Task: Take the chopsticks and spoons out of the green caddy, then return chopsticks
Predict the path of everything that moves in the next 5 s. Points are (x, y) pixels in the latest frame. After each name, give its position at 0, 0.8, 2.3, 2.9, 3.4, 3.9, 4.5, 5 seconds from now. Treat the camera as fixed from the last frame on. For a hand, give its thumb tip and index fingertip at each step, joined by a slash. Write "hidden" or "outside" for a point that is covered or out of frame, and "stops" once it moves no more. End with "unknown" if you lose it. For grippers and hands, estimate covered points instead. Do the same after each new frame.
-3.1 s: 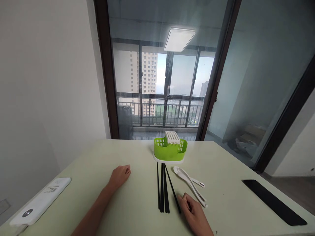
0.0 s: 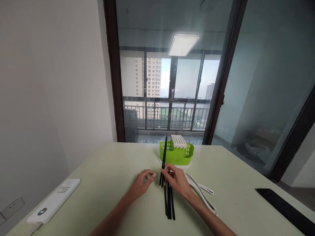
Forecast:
pair of black chopsticks: (163, 161) (160, 168) (158, 167) stops
left hand: (155, 175)/(156, 177) (158, 184)/(158, 184) stops
right hand: (162, 170)/(163, 171) (158, 175)/(161, 178) (161, 152)/(162, 156) (160, 152)/(161, 156) (159, 151)/(162, 156) (158, 152)/(162, 156) stops

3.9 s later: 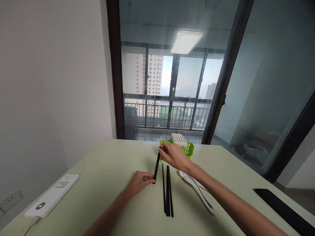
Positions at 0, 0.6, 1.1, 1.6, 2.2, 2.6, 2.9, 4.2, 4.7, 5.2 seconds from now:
pair of black chopsticks: (157, 165) (157, 165) (157, 165) (157, 164) (157, 165) (157, 165) (158, 165) (169, 142) stops
right hand: (159, 149)/(162, 154) (158, 151)/(163, 154) (159, 151)/(163, 154) (158, 151)/(162, 154) (158, 152)/(163, 154) (158, 152)/(162, 154) (158, 151)/(163, 155) (170, 129)/(172, 131) (164, 130)/(164, 128) (168, 165)/(170, 167)

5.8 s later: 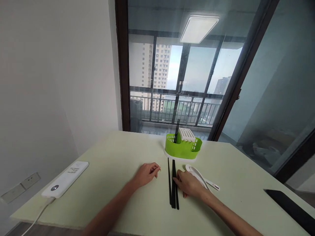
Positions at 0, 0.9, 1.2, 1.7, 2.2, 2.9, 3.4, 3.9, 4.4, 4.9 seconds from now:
pair of black chopsticks: (175, 184) (181, 185) (180, 177) (166, 154) (163, 158) (168, 141) (177, 129) (176, 134) stops
left hand: (160, 168)/(160, 172) (160, 169)/(160, 172) (161, 168)/(160, 172) (161, 167)/(162, 165) (161, 173)/(160, 173) (160, 170)/(157, 160) (156, 164)/(156, 162) (156, 165)/(157, 164) stops
right hand: (176, 177)/(177, 182) (179, 182)/(180, 181) (178, 172)/(179, 177) (163, 157)/(165, 162) (161, 159)/(164, 163) (175, 123)/(177, 128) (180, 113)/(181, 117) (176, 121)/(177, 124) (171, 125)/(170, 123) (167, 179)/(172, 182)

